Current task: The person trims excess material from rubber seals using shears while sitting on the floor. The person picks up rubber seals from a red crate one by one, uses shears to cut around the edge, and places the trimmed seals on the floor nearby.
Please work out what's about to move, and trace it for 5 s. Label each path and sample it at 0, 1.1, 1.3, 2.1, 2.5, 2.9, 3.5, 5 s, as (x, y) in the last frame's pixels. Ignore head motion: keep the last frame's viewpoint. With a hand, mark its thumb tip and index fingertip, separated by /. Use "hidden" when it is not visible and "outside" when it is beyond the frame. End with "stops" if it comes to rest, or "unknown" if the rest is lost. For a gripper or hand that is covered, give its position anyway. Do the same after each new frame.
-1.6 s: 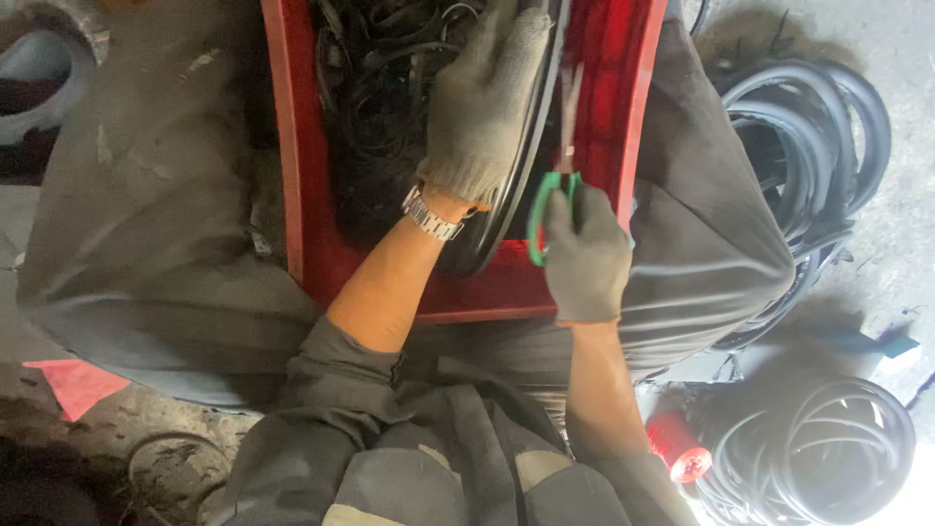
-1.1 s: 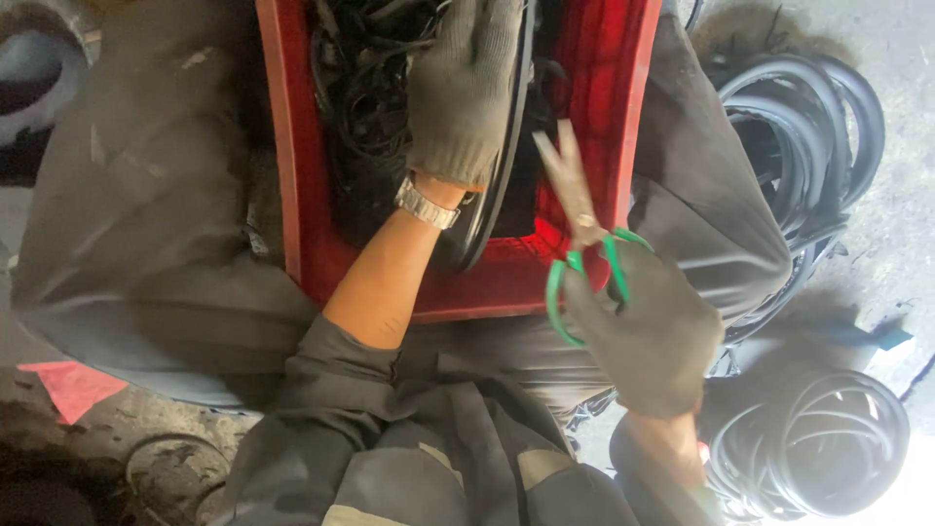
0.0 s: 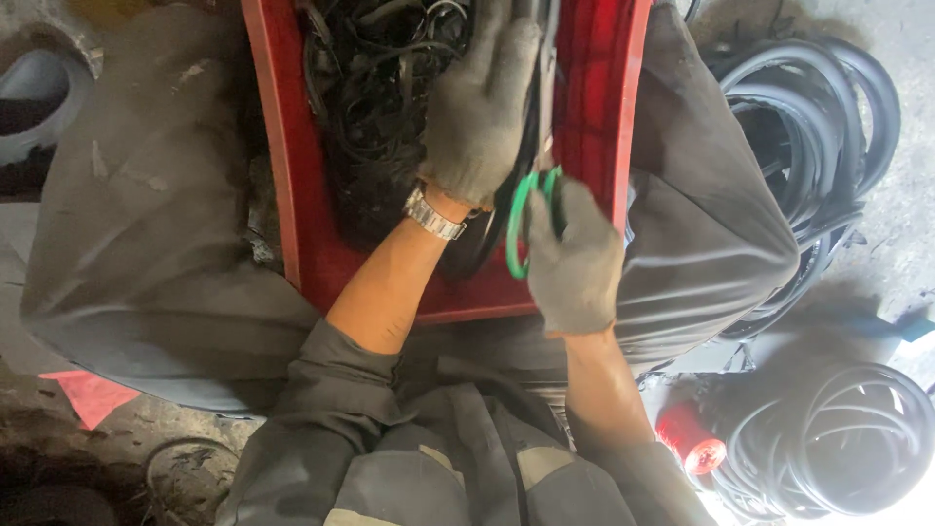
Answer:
green-handled shears: (544, 158) (620, 195) (611, 216) (524, 195) (540, 146) (558, 92) (554, 162) (497, 184)
black rubber ring seal: (523, 129) (585, 146) (606, 125) (513, 107) (522, 112) (521, 112) (518, 129) (490, 81)
left hand: (529, 64)/(528, 3) (561, 83)/(581, 6) (581, 102)/(587, 42) (500, 16)/outside (509, 30)/outside (516, 35)/outside (516, 15)/outside (466, 1)/outside
right hand: (539, 196)/(549, 183) (632, 230)/(595, 208) (616, 240)/(584, 213) (515, 233)/(531, 209) (529, 189)/(543, 177) (547, 129)/(570, 147) (554, 195)/(544, 193) (483, 226)/(506, 200)

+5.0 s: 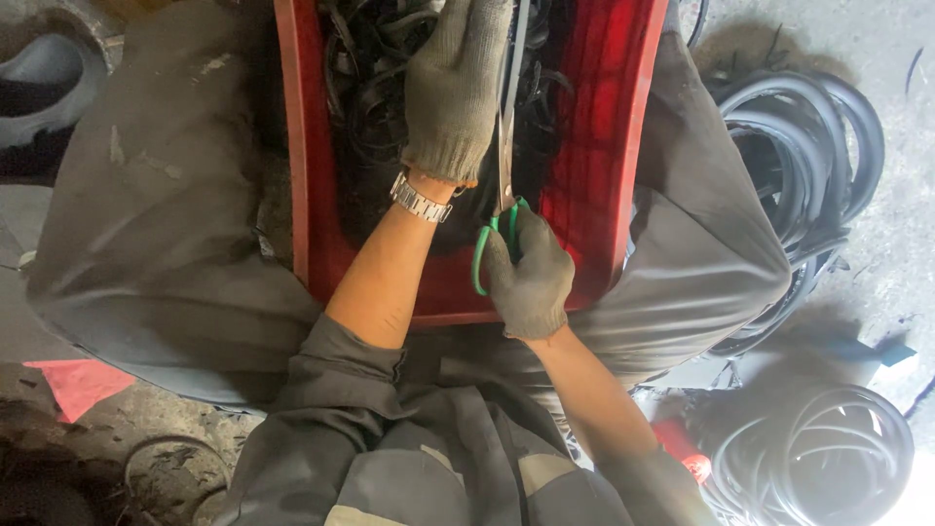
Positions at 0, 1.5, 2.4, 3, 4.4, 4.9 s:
green-handled shears: (505, 193) (573, 157) (530, 193) (556, 114) (559, 203) (529, 201)
black rubber ring seal: (505, 95) (544, 105) (530, 112) (527, 118) (554, 124) (535, 113)
left hand: (489, 19)/outside (543, 49)/outside (529, 36)/outside (528, 34)/outside (558, 48)/(561, 17) (539, 42)/outside
right hand: (491, 233)/(514, 209) (575, 187)/(558, 192) (517, 229)/(534, 210) (546, 152)/(559, 155) (554, 242)/(549, 221) (517, 239)/(538, 211)

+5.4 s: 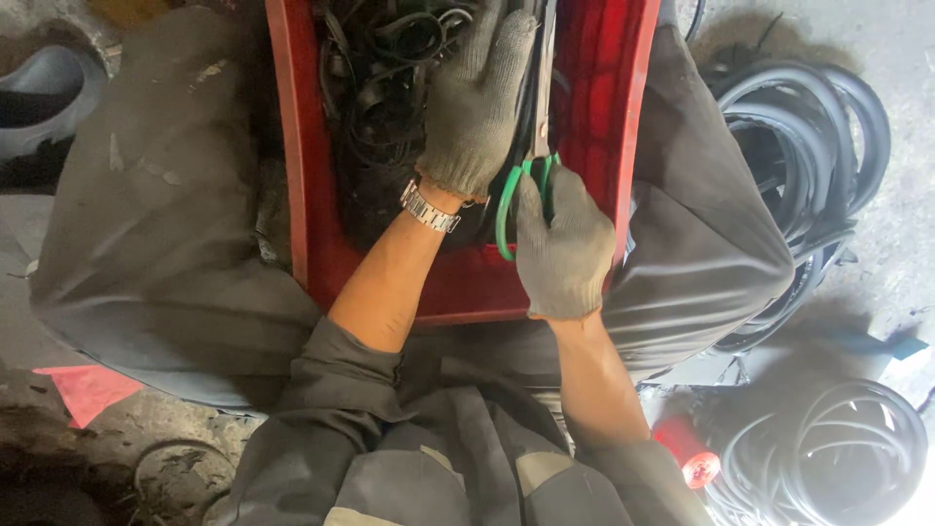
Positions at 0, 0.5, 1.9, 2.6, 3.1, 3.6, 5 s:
green-handled shears: (539, 142) (546, 82) (591, 238) (520, 210) (525, 176) (546, 116) (573, 75)
black rubber ring seal: (523, 110) (511, 117) (628, 112) (524, 86) (522, 85) (526, 92) (500, 271)
left hand: (529, 43)/outside (519, 47)/outside (599, 125)/(604, 86) (513, 16)/outside (513, 26)/outside (521, 33)/outside (387, 508)/(388, 252)
right hand: (526, 181)/(540, 173) (536, 121)/(556, 133) (598, 235)/(574, 223) (509, 250)/(528, 223) (507, 217)/(532, 194) (534, 161)/(548, 160) (550, 107)/(544, 94)

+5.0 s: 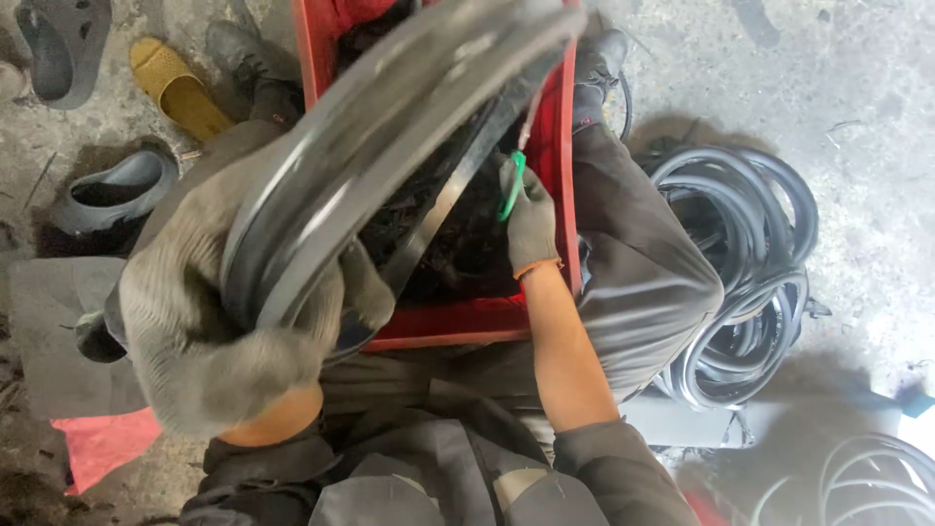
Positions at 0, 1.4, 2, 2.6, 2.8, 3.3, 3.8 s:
green-handled shears: (522, 143) (761, 226) (620, 161) (536, 239) (514, 256) (492, 258) (480, 248)
black rubber ring seal: (387, 146) (448, 191) (350, 161) (445, 136) (443, 139) (436, 146) (432, 160)
left hand: (336, 287)/(336, 140) (139, 121)/(233, 125) (276, 152)/(360, 170) (411, 77)/(480, 95) (414, 90)/(467, 110) (401, 96)/(453, 109) (412, 110)/(444, 120)
right hand: (507, 166)/(504, 159) (697, 226)/(673, 214) (589, 170)/(585, 173) (534, 269)/(530, 253) (511, 286)/(523, 267) (493, 291)/(504, 267) (477, 279)/(495, 256)

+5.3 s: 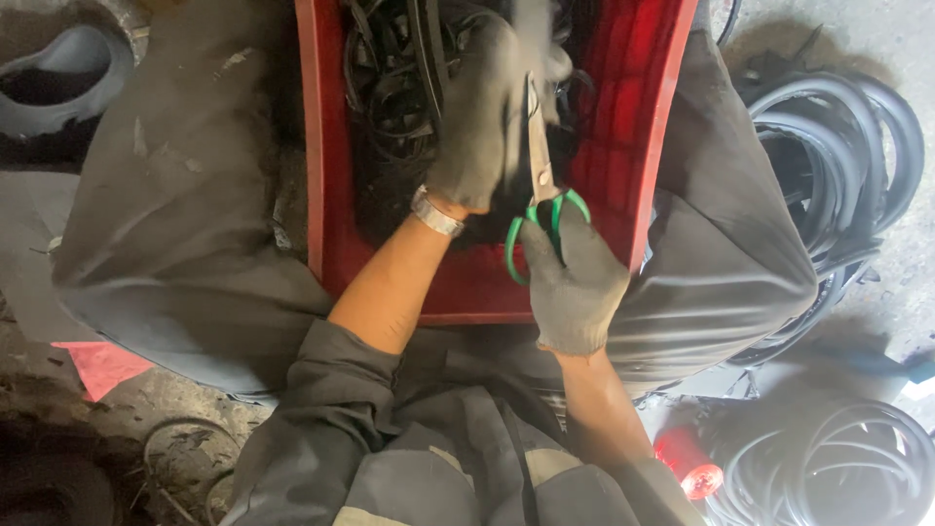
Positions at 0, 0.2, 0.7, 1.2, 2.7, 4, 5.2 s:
green-handled shears: (544, 181) (597, 163) (573, 219) (594, 237) (543, 231) (552, 208) (562, 230)
black rubber ring seal: (526, 80) (548, 111) (511, 101) (617, 109) (522, 98) (535, 98) (550, 112)
left hand: (492, 24)/(554, 64) (532, 63)/(572, 75) (488, 1)/(544, 13) (583, 53)/(678, 87) outside/(543, 38) (512, 35)/(568, 47) (537, 26)/(584, 67)
right hand: (529, 223)/(555, 192) (590, 203)/(581, 181) (566, 249)/(554, 235) (581, 257)/(574, 239) (532, 268)/(559, 240) (536, 246)/(558, 222) (559, 270)/(564, 245)

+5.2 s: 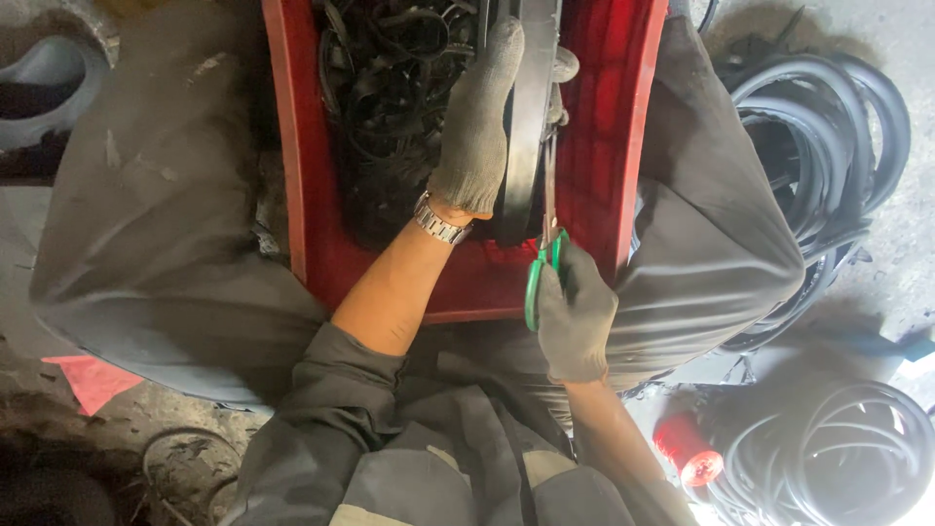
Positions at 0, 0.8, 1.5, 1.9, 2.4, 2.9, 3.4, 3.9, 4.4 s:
green-handled shears: (549, 226) (543, 227) (550, 208) (565, 182) (584, 141) (592, 90) (576, 115) (602, 208) (538, 214)
black rubber ring seal: (529, 110) (522, 105) (530, 107) (539, 105) (549, 109) (547, 102) (535, 118) (555, 129) (491, 83)
left hand: (510, 22)/(562, 62) (496, 37)/(552, 66) (505, 51)/(557, 66) (518, 65)/(564, 85) (528, 78)/(562, 75) (524, 80)/(563, 87) (489, 50)/(528, 35) (503, 70)/(605, 81) outside/(517, 24)
right hand: (548, 267)/(552, 242) (529, 264)/(550, 244) (534, 247)/(555, 226) (548, 230)/(571, 213) (570, 192)/(587, 178) (582, 139)/(591, 132) (577, 152)/(575, 139) (599, 234)/(585, 217) (536, 255)/(544, 225)

